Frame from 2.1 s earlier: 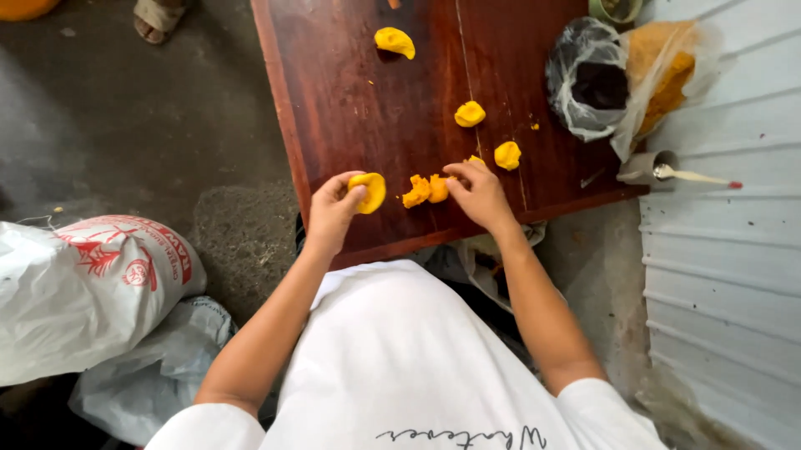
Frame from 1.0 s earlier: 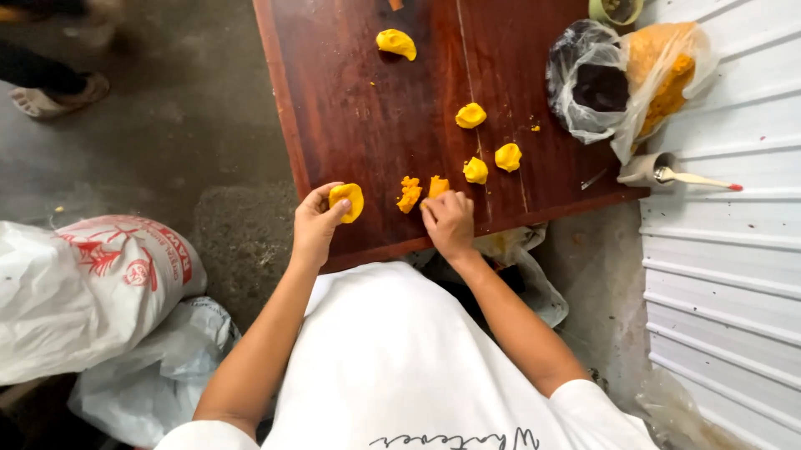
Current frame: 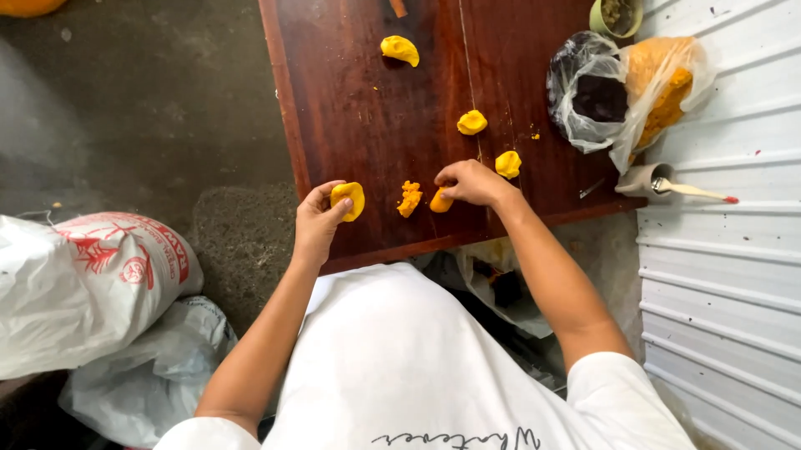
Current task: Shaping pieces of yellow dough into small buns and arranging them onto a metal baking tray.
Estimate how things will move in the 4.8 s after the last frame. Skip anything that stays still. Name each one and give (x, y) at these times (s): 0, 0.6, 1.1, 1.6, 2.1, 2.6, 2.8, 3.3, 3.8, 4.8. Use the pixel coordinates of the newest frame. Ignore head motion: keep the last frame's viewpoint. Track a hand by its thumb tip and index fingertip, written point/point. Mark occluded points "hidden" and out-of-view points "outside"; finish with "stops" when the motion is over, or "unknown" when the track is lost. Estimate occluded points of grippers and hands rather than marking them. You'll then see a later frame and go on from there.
yellow dough piece: (348, 200) (372, 196) (391, 201) (389, 204) (392, 202) (381, 215) (370, 208) (373, 207) (371, 202) (399, 205)
orange filling lump: (442, 200) (454, 177) (464, 186) stops
left hand: (349, 199)/(345, 184) (372, 196)/(369, 179) (386, 202)/(388, 185) (392, 203)/(389, 190) (390, 204)/(391, 182) (381, 228)/(382, 197) (362, 215)/(370, 191) (365, 214)/(363, 211) (364, 213)/(365, 202) (382, 208)/(386, 196)
right hand: (443, 195)/(439, 184) (459, 190)/(453, 183) (394, 201)/(407, 186) (399, 202)/(398, 193) (408, 209)/(401, 189) (392, 218)/(389, 203) (378, 218)/(376, 197) (383, 214)/(381, 204) (379, 212)/(376, 197) (408, 210)/(415, 194)

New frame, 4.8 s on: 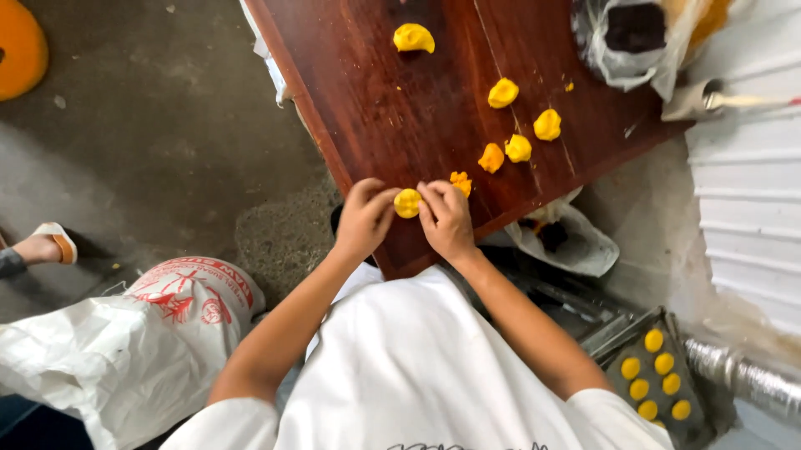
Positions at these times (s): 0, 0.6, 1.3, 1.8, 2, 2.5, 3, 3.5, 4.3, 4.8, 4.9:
yellow dough piece: (407, 202) (373, 216) (397, 221) (646, 403) outside outside (735, 441) (716, 449) stops
orange filling lump: (492, 157) (492, 157) (492, 157) (492, 157) (492, 157) (492, 157) (492, 157) (492, 157) (492, 157) (513, 183) (508, 190)
left hand: (391, 207)/(391, 195) (270, 286)/(237, 281) (314, 233)/(293, 213) (464, 229)/(479, 210) (488, 262)/(504, 245) (480, 291)/(493, 282) (444, 288)/(455, 277) (464, 286)/(471, 270) (446, 222)/(455, 199) (435, 97)/(445, 77) (442, 62)/(445, 34)
right hand: (419, 202)/(422, 184) (328, 168)/(344, 119) (392, 214)/(396, 213) (633, 405)/(632, 390) outside outside/(722, 449) (718, 418)/(704, 422) (706, 413)/(710, 418) (531, 191)/(544, 189) (533, 181)/(543, 172) (527, 187)/(534, 178)

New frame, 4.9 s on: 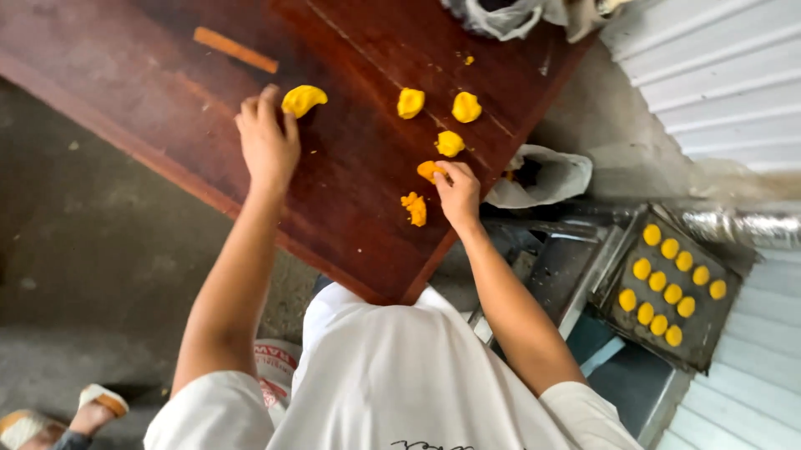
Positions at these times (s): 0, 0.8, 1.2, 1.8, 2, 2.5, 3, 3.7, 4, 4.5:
yellow dough piece: (303, 100) (396, 194) (454, 245) (427, 256) (399, 254) (395, 251) (396, 246) (386, 254) (393, 255) (404, 258)
orange filling lump: (431, 171) (449, 181) (459, 170) stops
left hand: (290, 116)/(275, 92) (389, 188)/(383, 181) (444, 243)/(437, 227) (420, 270)/(412, 240) (403, 266)/(394, 250) (388, 252)/(394, 237) (391, 252)/(392, 244) (342, 253)/(329, 238) (304, 269)/(281, 258) (359, 240)/(352, 224)
right hand: (436, 172)/(439, 161) (475, 197)/(467, 180) (454, 238)/(442, 219) (432, 256)/(427, 239) (408, 252)/(408, 242) (401, 254)/(401, 231) (404, 247)/(399, 240) (373, 227)/(382, 193) (351, 222)/(360, 185) (407, 259)/(410, 239)

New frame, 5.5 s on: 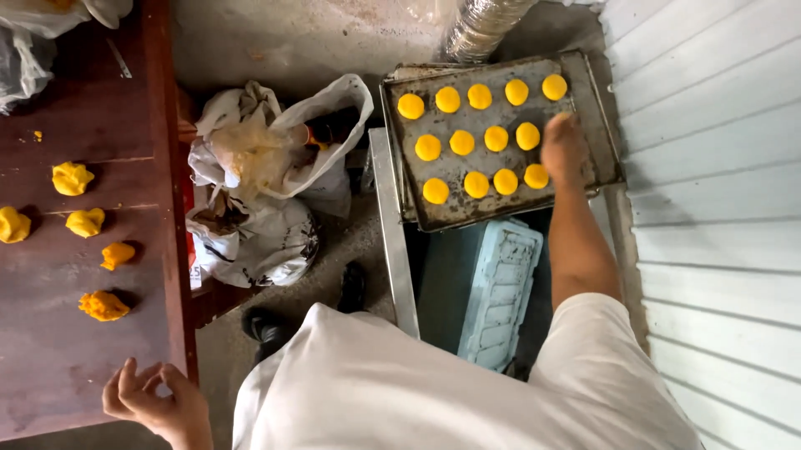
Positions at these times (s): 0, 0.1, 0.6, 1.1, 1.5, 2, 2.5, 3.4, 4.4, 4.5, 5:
yellow dough piece: (531, 136) (562, 118) (541, 151) stops
yellow dough piece: (11, 225) (11, 225) (11, 225) (11, 225) (11, 225) outside outside (9, 426) outside outside outside
orange filling lump: (118, 255) (118, 255) (118, 255) (118, 255) (89, 273) (91, 283) (92, 265) (54, 220) outside stops
left hand: (162, 369)/(138, 365) (161, 369)/(134, 365) (135, 386)/(95, 380) outside outside outside outside outside outside outside outside
right hand: (565, 115)/(568, 116) (548, 122)/(563, 117) (454, 140)/(462, 133) (98, 286)/(79, 254) (75, 288)/(55, 265) (75, 293)/(66, 278) (70, 274)/(74, 262) (37, 223)/(35, 218) outside outside (14, 267)/(5, 249)

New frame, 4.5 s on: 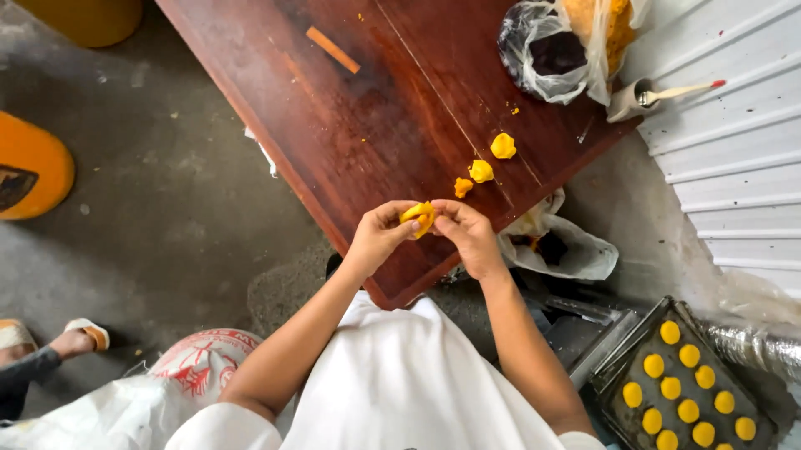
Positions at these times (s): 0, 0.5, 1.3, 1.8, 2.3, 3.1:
yellow dough piece: (418, 219) (369, 252) (399, 215) (430, 227) (437, 255) (405, 261)
orange filling lump: (463, 188) (463, 188) (487, 178) (489, 192) stops
left hand: (418, 221)/(422, 206) (371, 252)/(370, 240) (399, 215)/(400, 205) (430, 235)/(434, 216) (431, 273)/(434, 239) (401, 274)/(404, 238)
right hand: (440, 220)/(432, 206) (467, 180)/(473, 168) (494, 184)/(492, 177) (440, 235)/(443, 213) (450, 263)/(448, 243) (413, 270)/(414, 252)

